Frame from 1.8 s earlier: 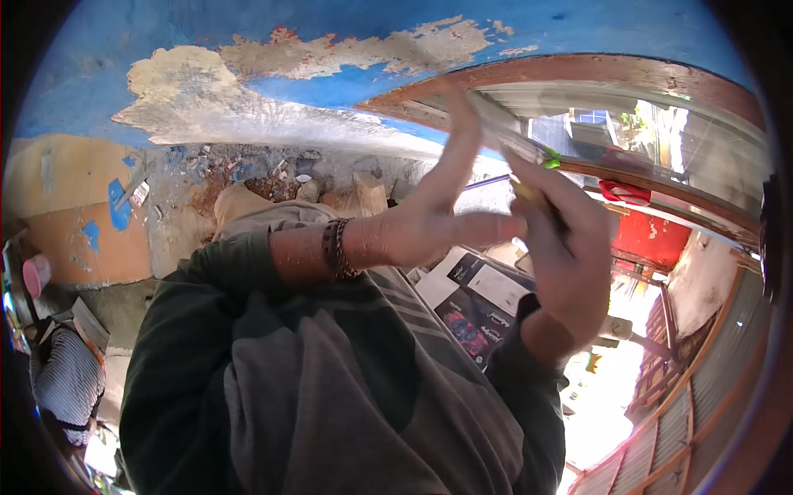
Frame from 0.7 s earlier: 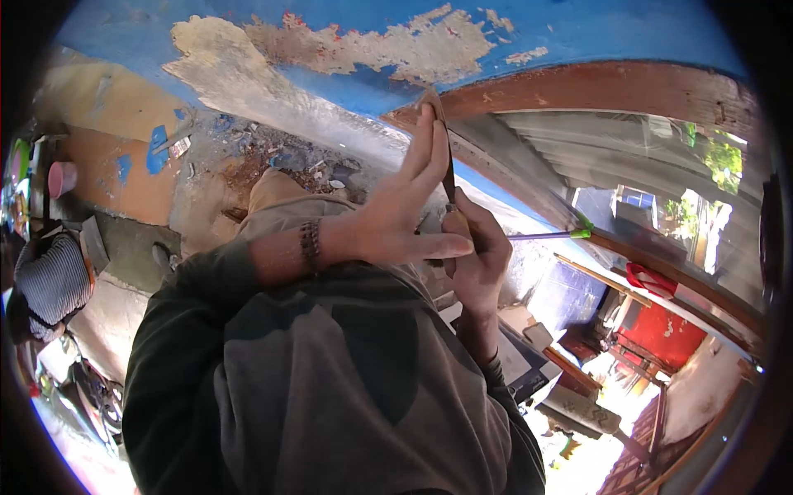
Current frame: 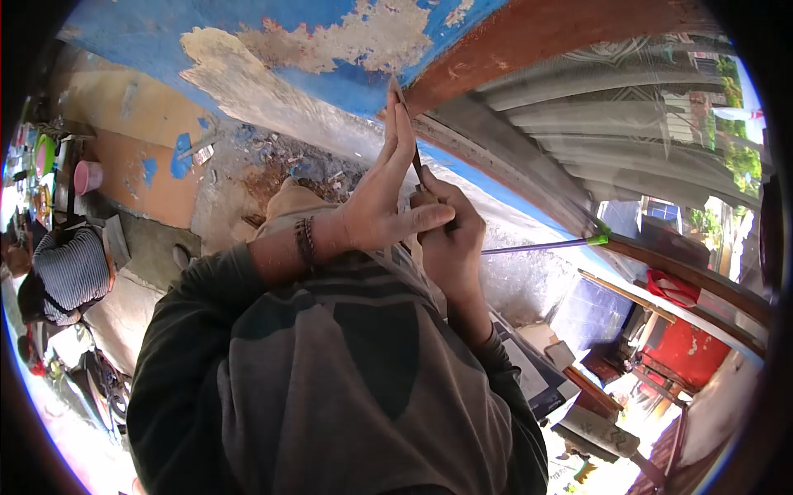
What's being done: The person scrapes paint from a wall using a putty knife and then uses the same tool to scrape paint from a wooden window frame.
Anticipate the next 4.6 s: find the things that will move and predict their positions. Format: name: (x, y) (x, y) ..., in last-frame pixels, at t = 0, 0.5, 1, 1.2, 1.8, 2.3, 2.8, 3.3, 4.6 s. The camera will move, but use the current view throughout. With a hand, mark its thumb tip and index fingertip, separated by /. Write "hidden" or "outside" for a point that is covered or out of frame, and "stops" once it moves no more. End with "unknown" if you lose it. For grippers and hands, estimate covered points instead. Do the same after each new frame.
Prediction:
putty knife with wooden handle: (416, 163) (420, 166) (398, 157) (402, 151) (381, 142) (381, 143) (410, 147) (382, 146) (417, 145)
left hand: (446, 214)/(399, 98) (449, 219)/(405, 104) (435, 199)/(380, 88) (440, 190)/(384, 80) (417, 188)/(361, 74) (414, 179)/(353, 69) (416, 185)/(370, 67) (393, 199)/(360, 83) (398, 221)/(396, 89)
right hand: (425, 204)/(425, 176) (431, 212)/(430, 181) (417, 197)/(410, 164) (416, 188)/(409, 159) (404, 192)/(400, 160) (402, 185)/(399, 155) (420, 191)/(415, 163) (400, 198)/(403, 169) (429, 200)/(430, 162)

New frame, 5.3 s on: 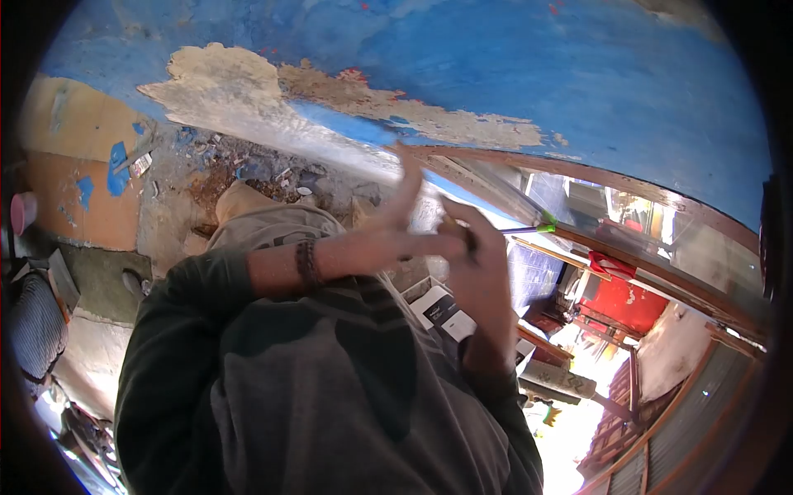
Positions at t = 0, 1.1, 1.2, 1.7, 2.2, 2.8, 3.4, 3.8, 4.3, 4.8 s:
putty knife with wooden handle: (432, 198) (434, 210) (454, 208) (419, 209) (405, 195) (398, 199) (389, 198) (402, 198) (344, 175) (319, 181)
left hand: (461, 263)/(423, 147) (416, 265)/(416, 148) (432, 268)/(438, 151) (415, 246)/(398, 142) (413, 234)/(401, 139) (394, 232)/(399, 139) (381, 227)/(389, 142) (392, 233)/(397, 142) (349, 210)/(318, 115) (314, 215)/(311, 118)
right hand: (445, 233)/(445, 201) (444, 244)/(441, 222) (461, 245)/(458, 224) (426, 238)/(424, 221) (409, 226)/(405, 204) (403, 227)/(402, 202) (391, 225)/(388, 206) (398, 223)/(397, 205) (354, 203)/(352, 185) (325, 208)/(328, 178)

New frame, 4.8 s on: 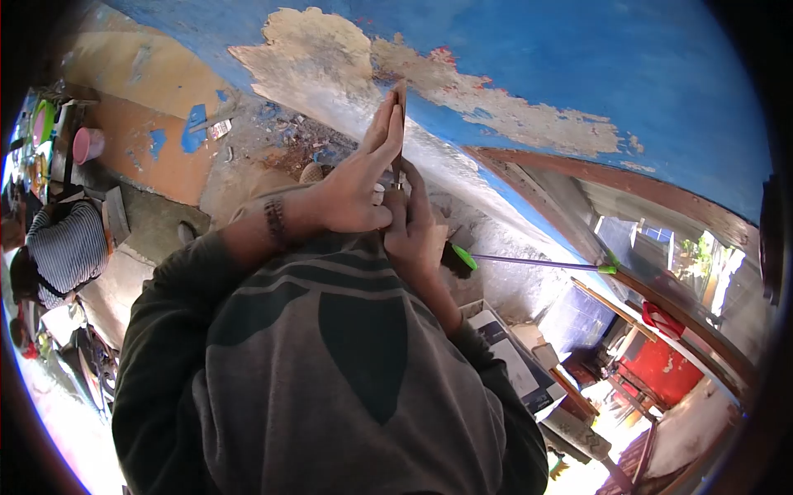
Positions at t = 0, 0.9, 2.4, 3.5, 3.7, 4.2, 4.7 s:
putty knife with wooden handle: (398, 163) (398, 161) (408, 156) (419, 155) (402, 150) (405, 154) (394, 153)
left hand: (385, 196)/(399, 99) (387, 194)/(397, 92) (396, 204)/(401, 99) (401, 198)/(404, 97) (398, 194)/(396, 91) (397, 195)/(387, 90) (384, 194)/(379, 91)
right hand: (398, 192)/(406, 164) (397, 189)/(405, 160) (411, 190)/(413, 163) (428, 179)/(421, 160) (407, 173)/(412, 148) (408, 177)/(413, 148) (394, 176)/(398, 152)

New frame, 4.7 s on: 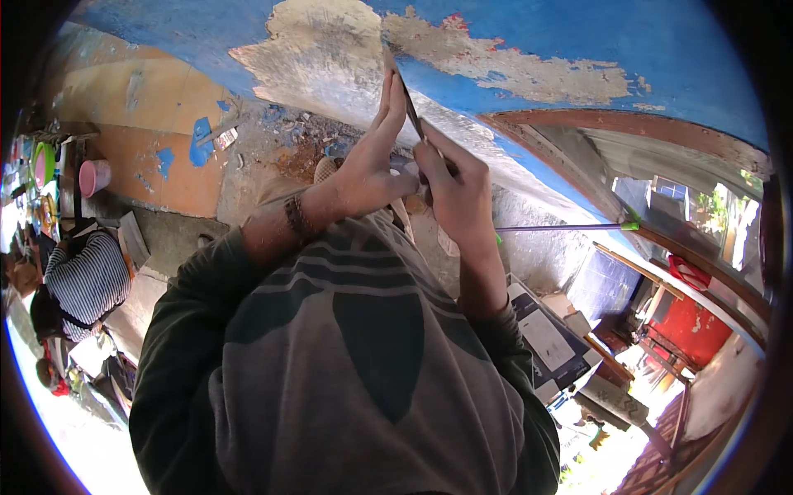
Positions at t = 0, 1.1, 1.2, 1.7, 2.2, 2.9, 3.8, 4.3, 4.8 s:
putty knife with wooden handle: (416, 124) (419, 125) (422, 126) (422, 124) (426, 122) (422, 123) (499, 173) (476, 124) (457, 109)
left hand: (412, 165)/(393, 67) (407, 168)/(399, 66) (410, 172)/(403, 69) (409, 166)/(400, 69) (415, 166)/(405, 63) (410, 170)/(401, 63) (379, 111)/(378, 79) (460, 94)/(473, 86) (495, 148)/(505, 112)
right hand: (420, 146)/(419, 124) (425, 150)/(426, 126) (428, 153)/(428, 130) (424, 147)/(425, 124) (430, 147)/(428, 122) (433, 153)/(429, 128) (511, 216)/(519, 187) (491, 161)/(489, 126) (435, 172)/(455, 180)

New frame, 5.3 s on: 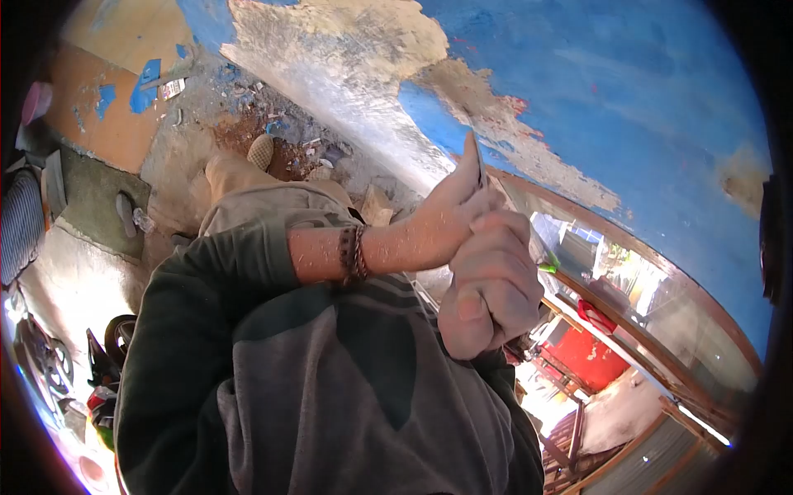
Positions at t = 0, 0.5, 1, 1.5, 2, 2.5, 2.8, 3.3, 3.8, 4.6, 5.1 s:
putty knife with wooden handle: (482, 181) (474, 172) (468, 173) (447, 156) (438, 154) (444, 162) (424, 143) (422, 146) (420, 142) (415, 136) (427, 138)
left hand: (483, 213)/(492, 178) (478, 184)/(458, 122) (467, 182)/(460, 116) (458, 166)/(465, 121) (443, 161)/(458, 139) (450, 171)/(467, 133) (436, 148)/(447, 116) (439, 146)/(456, 129) (424, 149)/(441, 107) (419, 140)/(436, 110) (434, 151)/(446, 127)
right hand: (463, 267)/(471, 273) (438, 268)/(453, 272) (423, 274)/(444, 279) (419, 261)/(431, 265) (401, 256)/(415, 256) (398, 263)/(412, 270) (405, 237)/(418, 244) (402, 233)/(418, 241) (386, 231)/(401, 241) (382, 211)/(396, 227) (389, 218)/(406, 234)

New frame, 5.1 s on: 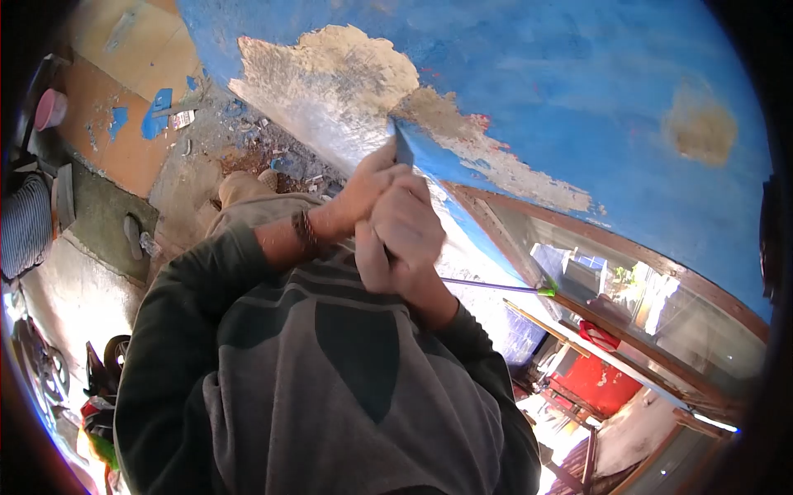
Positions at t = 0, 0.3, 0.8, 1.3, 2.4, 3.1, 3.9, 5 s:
putty knife with wooden handle: (405, 157) (410, 158) (416, 162) (429, 173) (418, 162) (421, 175) (407, 166) (409, 170)
left hand: (414, 171)/(425, 150) (409, 184)/(415, 171) (417, 167)/(429, 144) (432, 179)/(442, 141) (431, 164)/(434, 122) (434, 182)/(409, 121) (413, 172)/(399, 117) (413, 170)/(397, 116)
right hand: (371, 226)/(386, 238) (369, 227)/(386, 239) (381, 243)/(395, 253) (394, 283)/(411, 288) (406, 267)/(416, 277) (434, 221)/(424, 185) (422, 215)/(408, 184) (422, 214)/(405, 184)

